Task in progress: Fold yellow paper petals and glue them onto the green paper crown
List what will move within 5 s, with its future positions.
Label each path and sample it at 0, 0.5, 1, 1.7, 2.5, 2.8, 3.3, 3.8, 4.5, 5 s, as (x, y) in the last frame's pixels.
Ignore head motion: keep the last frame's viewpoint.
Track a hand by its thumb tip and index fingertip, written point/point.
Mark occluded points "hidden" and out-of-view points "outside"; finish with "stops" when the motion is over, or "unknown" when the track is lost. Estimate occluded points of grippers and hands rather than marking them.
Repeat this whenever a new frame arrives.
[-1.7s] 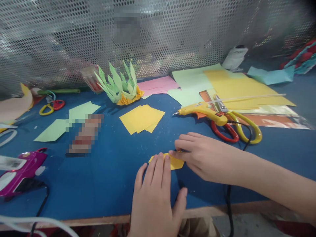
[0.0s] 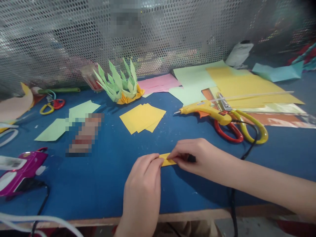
folded yellow paper petal: (166, 159) (168, 160) (169, 160) (169, 158) (168, 161) (161, 164) (175, 131) (173, 137) stops
left hand: (157, 163)/(163, 160) (159, 168)/(165, 162) (157, 177)/(167, 162) (154, 182)/(169, 163) (155, 188)/(159, 167) (147, 166)/(157, 162) (161, 134)/(155, 128) (173, 133)/(167, 135) (175, 136)/(170, 138) (173, 135)/(169, 138)
right hand: (177, 159)/(171, 163) (177, 157)/(173, 162) (174, 155)/(165, 156) (177, 161)/(183, 167) (178, 171)/(186, 173) (172, 166)/(178, 165) (182, 129)/(191, 143) (173, 138)/(175, 141) (176, 131)/(176, 114) (180, 132)/(174, 127)

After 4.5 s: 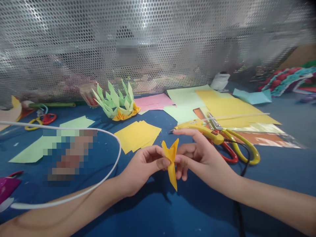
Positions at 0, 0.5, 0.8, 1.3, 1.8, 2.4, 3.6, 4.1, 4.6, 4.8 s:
folded yellow paper petal: (171, 162) (174, 163) (174, 162) (177, 165) (177, 165) (173, 164) (180, 166) (179, 164) (182, 170) (176, 160)
left hand: (173, 160)/(169, 162) (172, 159)/(168, 163) (171, 166)/(167, 169) (176, 171)/(171, 160) (176, 172)/(170, 173) (181, 181)/(182, 172) (176, 174)/(178, 177) (173, 173)/(176, 173) (169, 171)/(175, 180) (169, 164)/(171, 167)
right hand: (174, 156)/(173, 136) (179, 156)/(172, 151) (180, 159)/(175, 158) (184, 165)/(179, 169) (181, 162)/(178, 164) (179, 166)/(174, 161) (195, 168)/(181, 166) unknown

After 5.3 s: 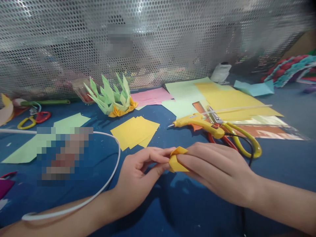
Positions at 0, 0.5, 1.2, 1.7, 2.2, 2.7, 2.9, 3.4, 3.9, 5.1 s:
folded yellow paper petal: (177, 161) (168, 154) (169, 157) (162, 156) (166, 161) (166, 162) (163, 159) (163, 157) (160, 157) (163, 167)
left hand: (169, 163)/(171, 165) (165, 148)/(161, 136) (164, 152)/(165, 134) (160, 143)/(147, 128) (164, 149)/(152, 131) (165, 147)/(150, 129) (164, 145)/(149, 128) (161, 145)/(149, 128) (160, 145)/(149, 130) (165, 160)/(158, 140)
right hand: (185, 164)/(181, 168) (178, 162)/(168, 153) (180, 164)/(168, 157) (176, 162)/(162, 149) (177, 160)/(169, 160) (178, 161)/(170, 159) (177, 162)/(165, 151) (175, 157)/(172, 155) (167, 146)/(166, 150) (163, 167)/(166, 165)

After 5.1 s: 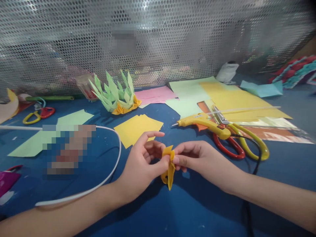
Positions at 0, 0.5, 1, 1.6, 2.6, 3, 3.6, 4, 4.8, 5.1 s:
folded yellow paper petal: (169, 166) (170, 163) (171, 165) (173, 161) (171, 159) (173, 148) (176, 153) (178, 152) (178, 149) (176, 151)
left hand: (171, 158)/(163, 139) (171, 149)/(160, 135) (172, 158)/(166, 140) (174, 152)/(165, 141) (173, 152)/(166, 144) (169, 153)/(167, 139) (167, 151)/(164, 139) (171, 155)/(168, 144) (172, 148)/(170, 148) (176, 151)/(169, 150)
right hand: (170, 165)/(171, 163) (172, 158)/(176, 158) (170, 159)/(173, 159) (170, 154)/(174, 158) (169, 160)/(166, 152) (176, 148)/(163, 146) (177, 150)/(168, 137) (174, 153)/(168, 145) (178, 151)/(166, 146) (179, 150)/(165, 148)

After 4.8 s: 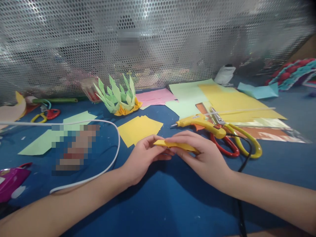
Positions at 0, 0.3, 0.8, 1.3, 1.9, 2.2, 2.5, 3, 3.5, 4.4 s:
folded yellow paper petal: (175, 145) (173, 147) (174, 149) (174, 151) (174, 153) (174, 154) (176, 153) (176, 160) (173, 160) (175, 169)
left hand: (170, 145)/(168, 145) (173, 147)/(167, 147) (170, 151)/(164, 150) (171, 148)/(166, 142) (171, 149)/(164, 139) (171, 150)/(164, 141) (176, 151)/(169, 153) (173, 153)/(163, 157) (174, 147)/(171, 163) (173, 157)/(176, 168)
right hand: (175, 147)/(165, 143) (176, 146)/(164, 145) (174, 149)/(161, 145) (171, 145)/(169, 147) (170, 152)/(170, 151) (169, 150)/(169, 150) (172, 144)/(174, 150) (172, 146)/(182, 158) (175, 148)/(179, 160) (173, 151)/(181, 163)

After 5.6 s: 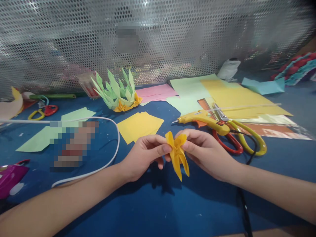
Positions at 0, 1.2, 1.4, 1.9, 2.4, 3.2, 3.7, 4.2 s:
folded yellow paper petal: (178, 153) (171, 143) (175, 143) (176, 145) (172, 142) (183, 150) (186, 152) (185, 156)
left hand: (175, 146)/(171, 151) (174, 141)/(173, 139) (177, 146)/(171, 147) (179, 148)/(175, 145) (176, 145)/(173, 145) (181, 162)/(171, 158) (183, 167)/(173, 149) (184, 170)/(173, 156)
right hand: (179, 144)/(178, 146) (183, 141)/(177, 148) (182, 138)/(180, 130) (189, 142)/(194, 144) (189, 149)/(185, 152) (192, 147)/(186, 144) unknown

